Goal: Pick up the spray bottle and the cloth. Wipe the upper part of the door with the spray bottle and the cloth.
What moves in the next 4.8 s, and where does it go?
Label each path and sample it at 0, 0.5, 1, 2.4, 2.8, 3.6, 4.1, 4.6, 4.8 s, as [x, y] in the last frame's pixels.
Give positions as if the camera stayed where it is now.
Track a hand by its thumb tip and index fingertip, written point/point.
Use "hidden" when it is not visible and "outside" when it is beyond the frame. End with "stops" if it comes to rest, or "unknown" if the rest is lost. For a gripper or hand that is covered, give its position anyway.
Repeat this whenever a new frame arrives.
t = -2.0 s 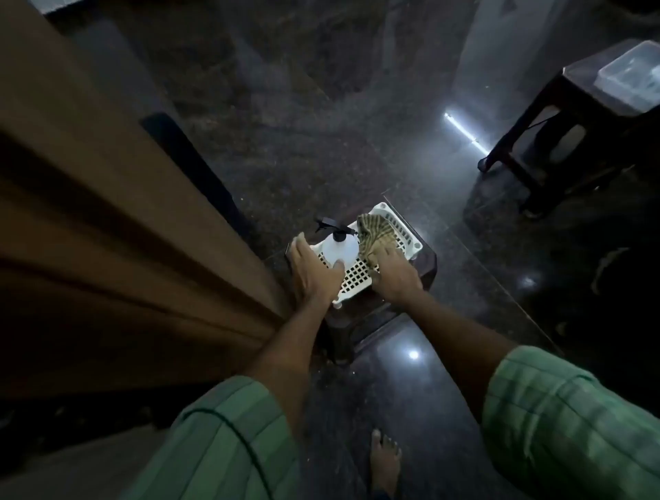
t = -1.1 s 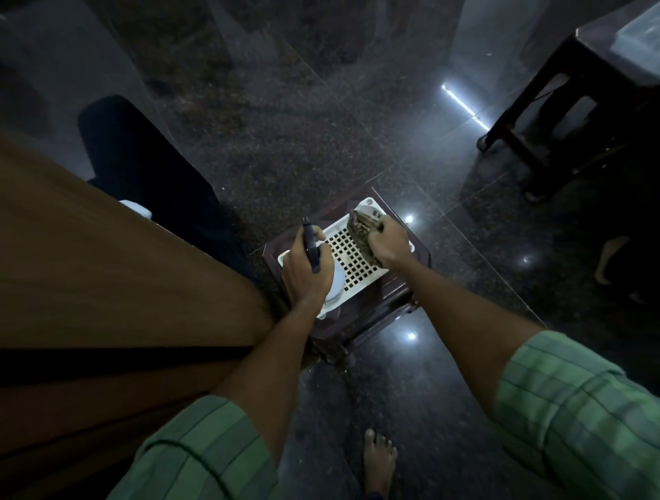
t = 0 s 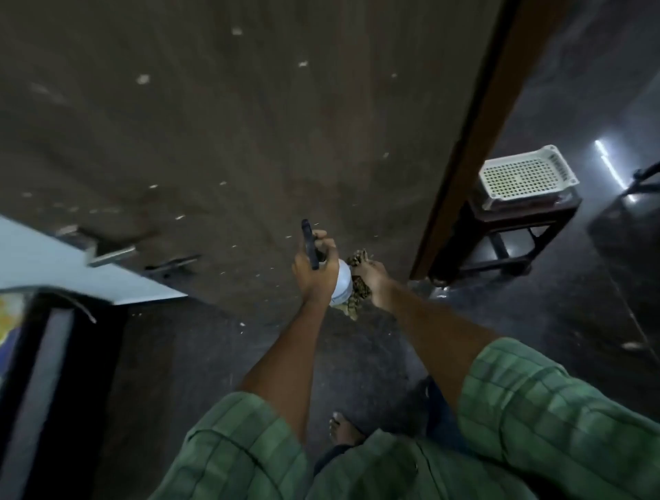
white spray bottle with black trigger: [330, 273] [126, 272] outside hidden hidden hidden hidden hidden hidden
brown striped cloth: [357, 283] [203, 230] outside hidden hidden hidden hidden hidden hidden
left hand: [332, 241]/[326, 237] [110, 211]/[119, 217] outside unknown
right hand: [351, 276]/[348, 276] [187, 224]/[193, 217] outside unknown

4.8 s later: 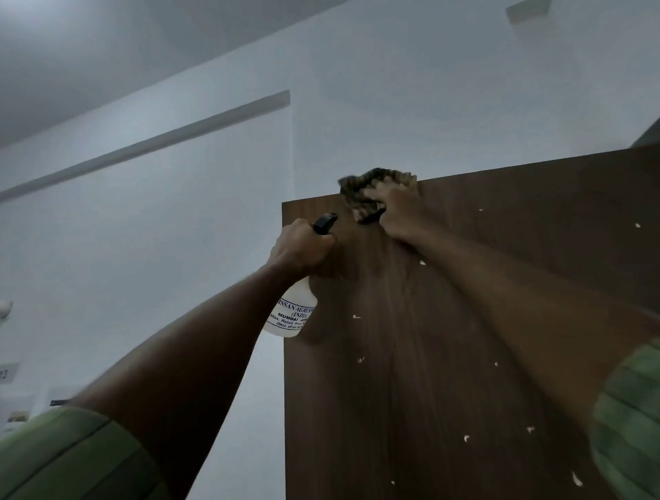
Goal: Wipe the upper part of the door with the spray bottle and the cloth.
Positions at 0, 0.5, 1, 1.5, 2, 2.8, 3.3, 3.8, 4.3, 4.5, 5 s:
white spray bottle with black trigger: [296, 289] [331, 284] [363, 280] [385, 278] [415, 274] [468, 259] [488, 261] [513, 253] [538, 248] [559, 245] [572, 248]
brown striped cloth: [375, 193] [401, 200] [427, 226] [448, 239] [475, 226] [516, 226] [547, 219] [575, 196] [595, 163] [616, 192] [649, 203]
left hand: [330, 239]/[326, 250] [365, 229]/[356, 242] [398, 223]/[387, 237] [420, 220]/[410, 234] [456, 212]/[443, 229] [512, 203]/[494, 216] [532, 203]/[515, 216] [558, 199]/[542, 204] [582, 191]/[567, 201] [617, 183]/[595, 194] [625, 190]/[609, 202]
right hand: [390, 209]/[362, 185] [419, 220]/[388, 192] [443, 245]/[411, 219] [468, 267]/[433, 243] [506, 247]/[459, 224] [544, 253]/[503, 229] [575, 250]/[532, 225] [602, 215]/[557, 193] [615, 182]/[577, 157] [632, 217]/[589, 192] outside/[626, 215]

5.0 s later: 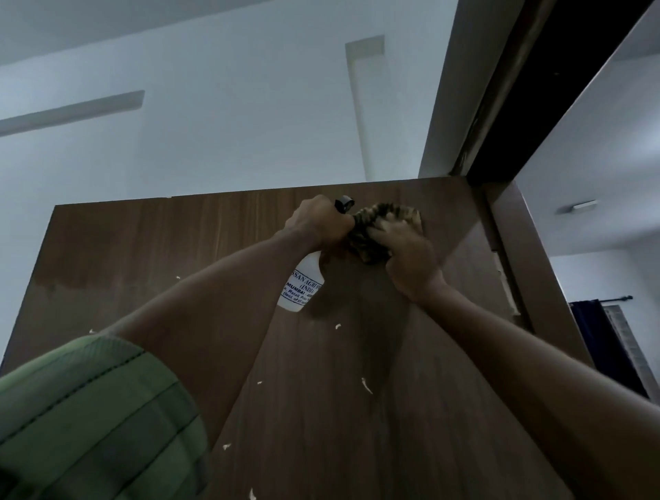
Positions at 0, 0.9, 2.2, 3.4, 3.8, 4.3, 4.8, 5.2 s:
white spray bottle with black trigger: [307, 268] [360, 264] [397, 306] [372, 334] [346, 332] [307, 328] [286, 333] [283, 341]
brown striped cloth: [384, 231] [430, 213] [459, 219] [457, 269] [435, 279] [396, 248] [376, 236] [388, 260]
left hand: [349, 217]/[341, 227] [407, 218]/[393, 224] [447, 264]/[432, 269] [418, 282]/[406, 286] [388, 282]/[372, 286] [353, 275]/[337, 282] [334, 277]/[318, 285] [330, 287]/[315, 295]
right hand: [394, 255]/[371, 240] [439, 230]/[415, 213] [485, 221]/[455, 211] [466, 290]/[436, 265] [440, 298]/[414, 278] [403, 269]/[382, 242] [383, 255]/[364, 231] [402, 276]/[373, 255]

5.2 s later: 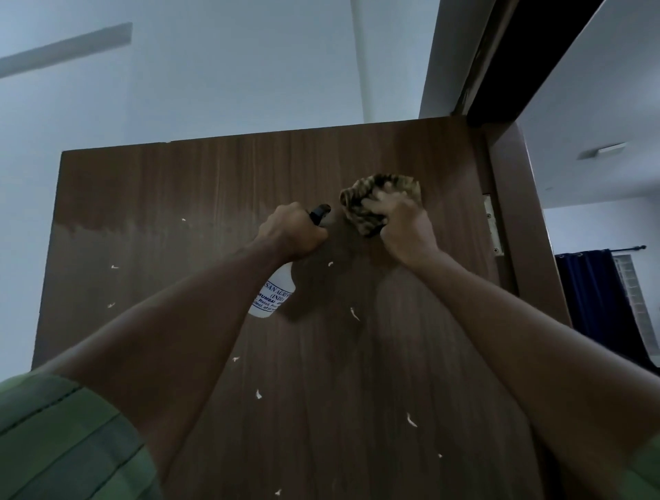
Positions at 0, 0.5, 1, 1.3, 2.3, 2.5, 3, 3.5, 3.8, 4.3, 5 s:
white spray bottle with black trigger: [279, 275] [330, 278] [323, 284] [297, 282] [227, 286] [210, 287] [172, 291] [149, 294] [127, 295] [90, 304] [59, 306]
brown striped cloth: [378, 203] [445, 256] [434, 231] [388, 215] [312, 195] [296, 232] [256, 260] [229, 257] [215, 246] [188, 269] [174, 203]
left hand: [322, 228]/[309, 235] [375, 236]/[357, 237] [367, 241]/[350, 240] [341, 234]/[326, 238] [278, 235]/[263, 242] [254, 231]/[243, 243] [215, 237]/[206, 245] [195, 236]/[188, 243] [169, 238]/[162, 249] [142, 249]/[140, 261] [114, 249]/[113, 253]
right hand: [391, 218]/[365, 198] [456, 278]/[428, 261] [434, 261]/[417, 225] [390, 241]/[372, 210] [323, 211]/[300, 190] [300, 253]/[282, 231] [265, 288]/[245, 262] [229, 276]/[215, 255] [212, 265]/[199, 241] [184, 286]/[173, 270] [169, 211]/[169, 200]

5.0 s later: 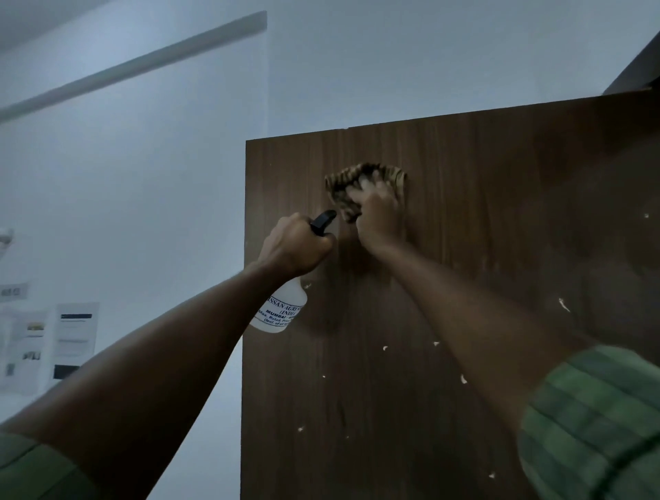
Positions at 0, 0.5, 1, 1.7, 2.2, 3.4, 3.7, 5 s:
white spray bottle with black trigger: [284, 287] [254, 284] [229, 282] [196, 289] [192, 292] [196, 357] [185, 375] [214, 369]
brown striped cloth: [365, 190] [337, 189] [318, 203] [285, 229] [262, 207] [264, 239] [269, 286] [303, 283]
left hand: [328, 234]/[322, 239] [300, 240]/[285, 251] [268, 236]/[256, 248] [241, 240]/[222, 258] [231, 243]/[217, 259] [240, 318]/[228, 330] [224, 327]/[200, 341] [250, 309]/[245, 326]
right hand: [367, 198]/[354, 187] [336, 199]/[326, 184] [317, 218]/[309, 204] [293, 246]/[275, 232] [263, 220]/[253, 206] [284, 255]/[261, 229] [280, 312]/[263, 284] [308, 311]/[293, 277]

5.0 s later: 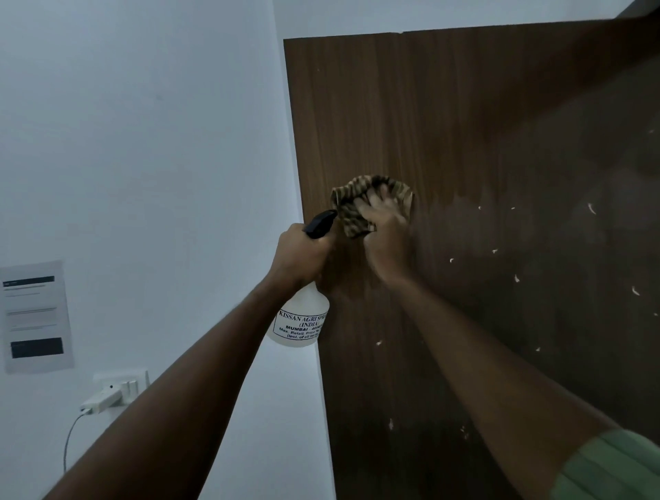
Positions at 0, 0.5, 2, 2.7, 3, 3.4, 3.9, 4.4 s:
white spray bottle with black trigger: [302, 295] [328, 307] [421, 275] [464, 267] [473, 268] [469, 269] [501, 262] [529, 249]
brown striped cloth: [372, 204] [391, 203] [465, 246] [496, 188] [501, 235] [517, 247] [529, 241] [550, 227]
left hand: [333, 230]/[328, 249] [349, 250]/[352, 259] [438, 216]/[441, 227] [484, 209]/[489, 216] [490, 212]/[496, 221] [489, 212]/[492, 223] [521, 207]/[527, 217] [548, 194]/[552, 203]
right hand: [379, 231]/[359, 199] [400, 226]/[378, 203] [471, 267]/[451, 247] [506, 211]/[480, 186] [514, 259]/[490, 238] [528, 268]/[503, 251] [538, 258]/[519, 240] [563, 249]/[539, 234]

